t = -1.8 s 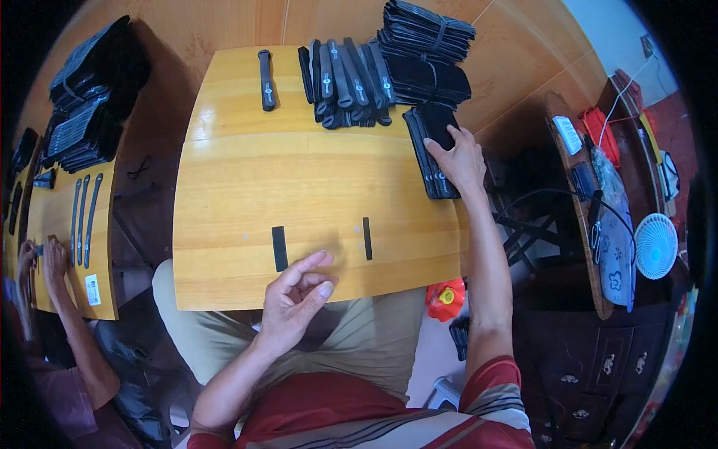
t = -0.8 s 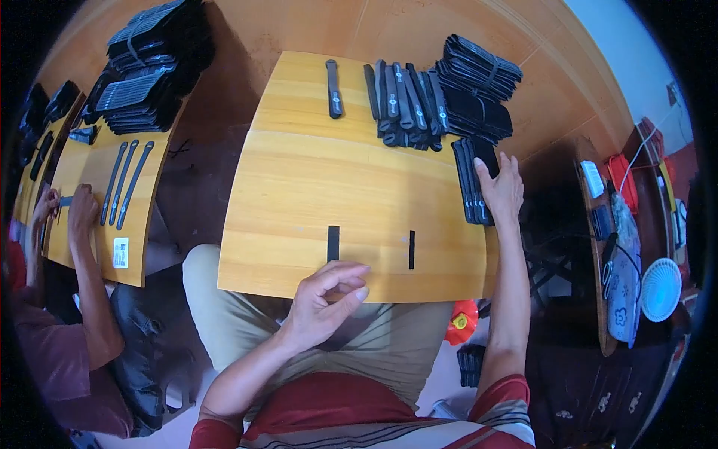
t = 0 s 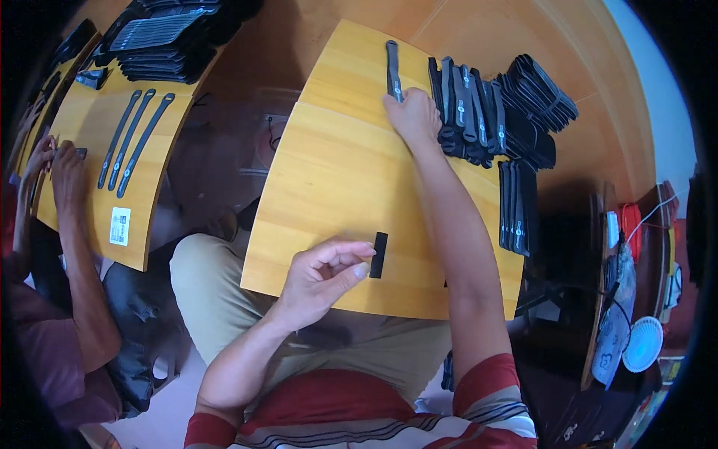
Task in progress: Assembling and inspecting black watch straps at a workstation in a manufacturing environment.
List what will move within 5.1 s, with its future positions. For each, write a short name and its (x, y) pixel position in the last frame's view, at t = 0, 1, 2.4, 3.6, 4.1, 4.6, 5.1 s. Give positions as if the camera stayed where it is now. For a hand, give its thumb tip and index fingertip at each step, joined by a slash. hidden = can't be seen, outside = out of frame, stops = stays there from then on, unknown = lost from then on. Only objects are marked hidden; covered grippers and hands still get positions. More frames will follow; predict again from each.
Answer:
bunch of black straps: (394, 74) (334, 339) (313, 360) (326, 358) stops
left hand: (362, 267)/(369, 247) (368, 339)/(372, 321) (365, 364)/(362, 338) (364, 365)/(362, 333) (366, 363)/(364, 339) (366, 358)/(363, 336) (370, 357)/(363, 333)
right hand: (388, 99)/(405, 104) (384, 347)/(387, 315) (376, 360)/(368, 344) (373, 362)/(381, 348) (368, 358)/(376, 349) (374, 355)/(380, 347) (378, 357)/(378, 348)

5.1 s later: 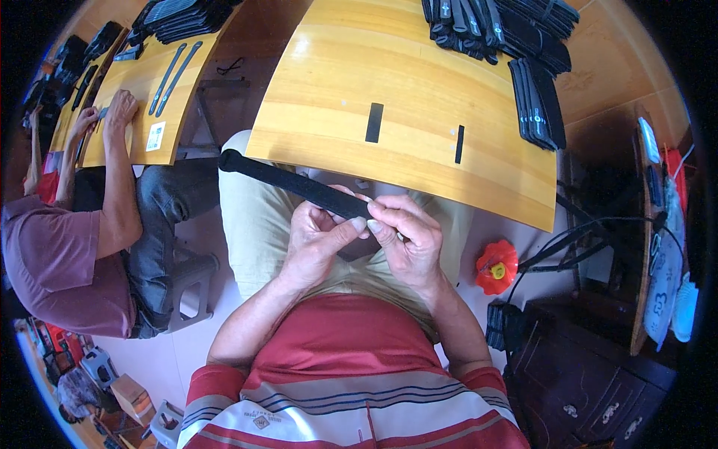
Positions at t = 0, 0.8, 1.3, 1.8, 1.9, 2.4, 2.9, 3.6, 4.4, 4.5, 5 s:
bunch of black straps: (297, 185) (295, 185) (307, 185) (304, 191) (314, 187) (325, 187) (326, 189) (325, 185) (331, 207) (333, 215) (353, 219)
left hand: (362, 222)/(356, 195) (362, 224)/(357, 203) (366, 237)/(362, 220) (367, 238)/(363, 222) (369, 245)/(366, 229) (376, 254)/(374, 233) (376, 255)/(374, 235) (369, 254)/(369, 240) (372, 280)/(369, 271) (368, 289)/(367, 279) (337, 285)/(341, 280)
right hand: (371, 222)/(370, 209) (381, 222)/(378, 211) (384, 237)/(381, 224) (384, 237)/(380, 229) (387, 233)/(382, 223) (388, 253)/(385, 228) (390, 253)/(386, 234) (391, 255)/(387, 242) (376, 272)/(380, 266) (374, 280)/(376, 275) (367, 270)/(375, 257)

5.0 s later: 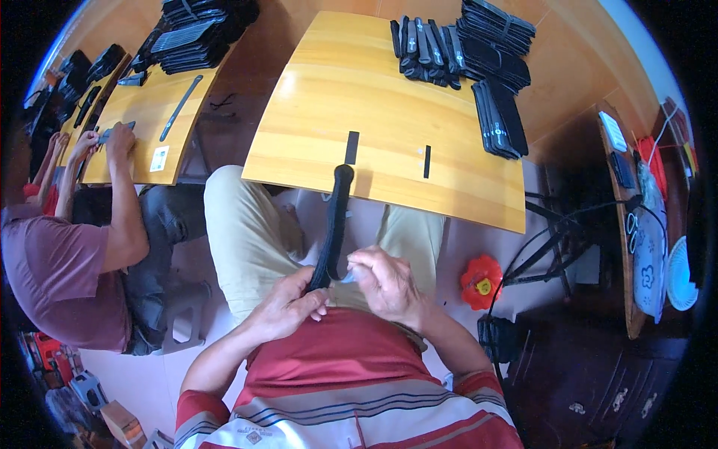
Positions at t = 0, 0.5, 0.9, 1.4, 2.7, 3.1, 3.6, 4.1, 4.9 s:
bunch of black straps: (335, 230) (327, 219) (303, 213) (273, 236) (265, 223) (266, 224) (269, 224) (260, 220) (244, 213)
gray-black strap with white logo: hidden hidden hidden (466, 67) (316, 70) (308, 73) (298, 71) (292, 83) (292, 83)
left hand: (324, 291)/(328, 288) (317, 282)/(316, 271) (301, 278)/(301, 267) (265, 292)/(262, 292) (264, 267)/(265, 275) (267, 269)/(266, 277) (265, 268)/(269, 277) (261, 262)/(274, 258) (286, 258)/(292, 240)
right hand: (350, 273)/(356, 260) (317, 302)/(320, 281) (307, 287)/(304, 277) (487, 40)/(482, 42) (341, 85)/(345, 78) (315, 106)/(318, 99) (298, 100)/(303, 95) (291, 108)/(295, 102) (300, 262)/(296, 244)

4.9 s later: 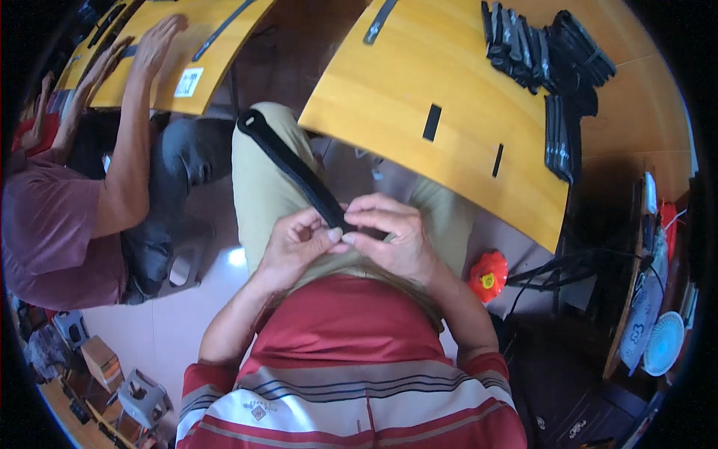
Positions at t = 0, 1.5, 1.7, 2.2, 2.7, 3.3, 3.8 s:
bunch of black straps: (294, 168) (325, 183) (328, 192) (338, 177) (334, 175) (330, 181) (331, 187)
left hand: (337, 231)/(345, 210) (367, 251)/(370, 230) (375, 253)/(375, 233) (374, 248)/(376, 227) (369, 249)/(371, 230) stops
right hand: (351, 238)/(352, 218) (378, 257)/(380, 236) (387, 248)/(382, 238) (390, 240)/(385, 232) (383, 243)/(381, 234) (385, 253)/(385, 237) (387, 254)/(385, 243)

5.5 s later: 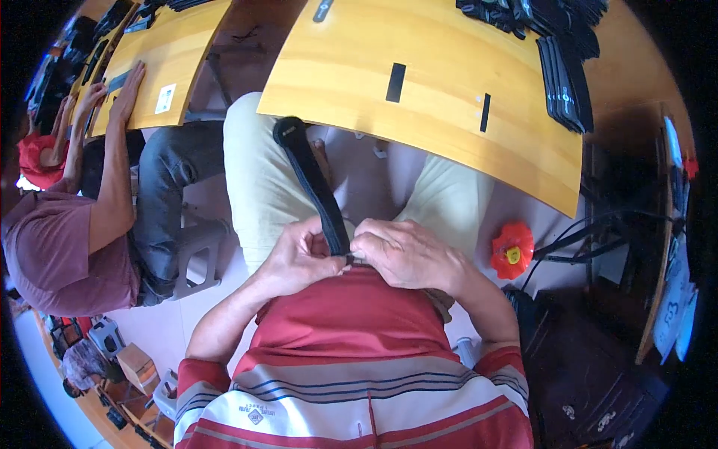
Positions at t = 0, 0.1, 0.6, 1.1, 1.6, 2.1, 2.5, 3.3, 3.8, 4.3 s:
bunch of black straps: (314, 185) (301, 186) (311, 175) (302, 186) (301, 220) (297, 213) (311, 198) (223, 182) (240, 178) (245, 176)
left hand: (343, 265)/(345, 247) (333, 267)/(334, 248) (344, 247)/(346, 231) (345, 258)/(342, 238) (339, 290)/(333, 280) (306, 288)/(309, 273) (308, 271)/(303, 255) (238, 229)/(242, 235) (255, 223)/(254, 228) (250, 219)/(259, 223)
right hand: (365, 256)/(363, 248) (357, 257)/(352, 250) (347, 251)/(330, 240) (339, 262)/(325, 251) (335, 284)/(319, 274) (332, 274)/(319, 269) (342, 266)/(327, 250) outside (385, 8)/(396, 10) (364, 20)/(371, 18)

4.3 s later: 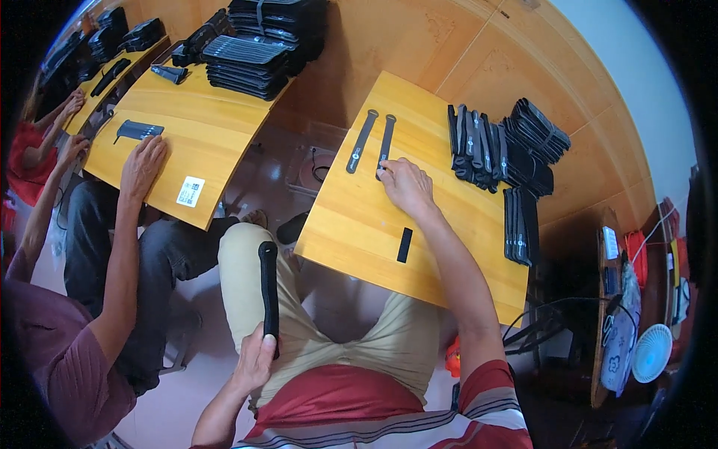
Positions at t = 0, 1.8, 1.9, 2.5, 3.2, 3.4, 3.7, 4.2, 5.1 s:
bunch of black straps: (269, 295) (316, 294) (316, 295) (319, 298) (310, 296) (310, 300) (313, 305) (315, 308) (324, 312)
left hand: (275, 335)/(276, 337) (336, 346)/(339, 330) (336, 346)/(340, 331) (334, 348)/(334, 337) (334, 347)/(331, 340) (335, 350)/(332, 341) (336, 353)/(333, 345) (341, 357)/(339, 354) (345, 363)/(344, 363)
right hand: (384, 172)/(387, 168) (347, 350)/(345, 344) (347, 350)/(345, 344) (343, 354)/(344, 350) (343, 354)/(344, 349) (344, 356)/(343, 352) (347, 362)/(350, 358) (349, 367)/(349, 357) (357, 372)/(356, 366)

